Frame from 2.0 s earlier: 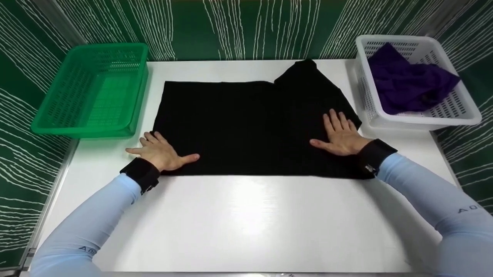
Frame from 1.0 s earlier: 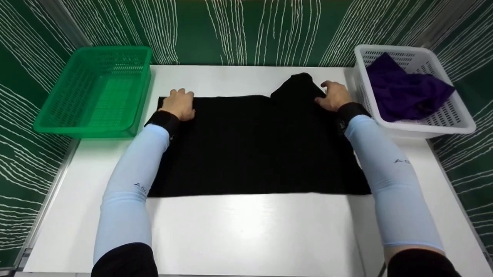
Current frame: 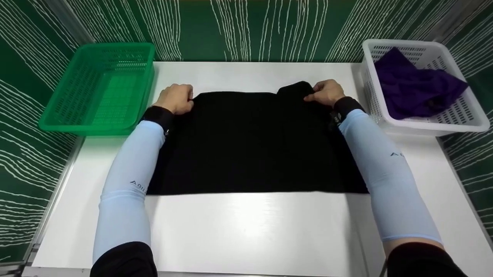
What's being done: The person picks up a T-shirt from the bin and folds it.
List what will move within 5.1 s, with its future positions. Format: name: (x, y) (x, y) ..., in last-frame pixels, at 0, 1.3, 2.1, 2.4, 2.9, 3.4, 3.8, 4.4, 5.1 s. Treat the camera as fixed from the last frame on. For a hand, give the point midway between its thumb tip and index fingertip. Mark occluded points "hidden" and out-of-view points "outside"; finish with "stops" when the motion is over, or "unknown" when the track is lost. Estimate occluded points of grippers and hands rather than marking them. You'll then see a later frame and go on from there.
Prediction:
black T-shirt: (257, 139) (260, 155) (260, 155) (261, 155) (261, 151) (261, 157) (262, 152) stops
left hand: (199, 100) (182, 135) (190, 130) (197, 124) (221, 122) (273, 128) (226, 121) (188, 123) (225, 141)
right hand: (318, 93) (351, 158) (356, 121) (353, 120) (334, 118) (276, 128) (312, 124) (352, 129) (308, 162)

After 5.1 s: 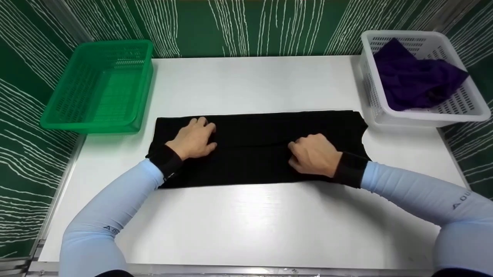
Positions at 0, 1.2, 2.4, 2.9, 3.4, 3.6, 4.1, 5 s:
black T-shirt: (261, 147) (258, 126) (271, 139) (271, 140) (271, 140) (270, 141) (268, 124) (268, 106)
left hand: (224, 136) (233, 140) (277, 189) (249, 229) (255, 225) (257, 219) (255, 164) (245, 100)
right hand: (307, 155) (304, 101) (267, 104) (312, 188) (321, 221) (319, 212) (312, 171) (301, 96)

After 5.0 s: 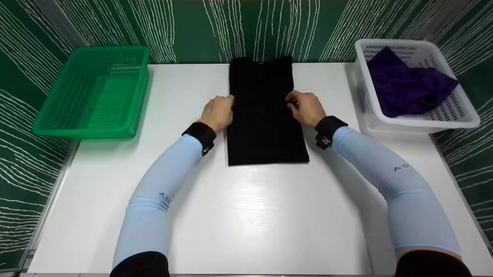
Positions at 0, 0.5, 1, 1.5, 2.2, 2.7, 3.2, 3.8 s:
black T-shirt: (264, 112) (263, 106) (264, 114) (264, 114) (264, 115) (265, 149) (267, 137) (262, 123)
left hand: (242, 107) (272, 131) (257, 141) (247, 150) (242, 162) (240, 197) (248, 119) (241, 91)
right hand: (297, 102) (269, 129) (297, 138) (311, 148) (313, 161) (318, 191) (317, 118) (298, 88)

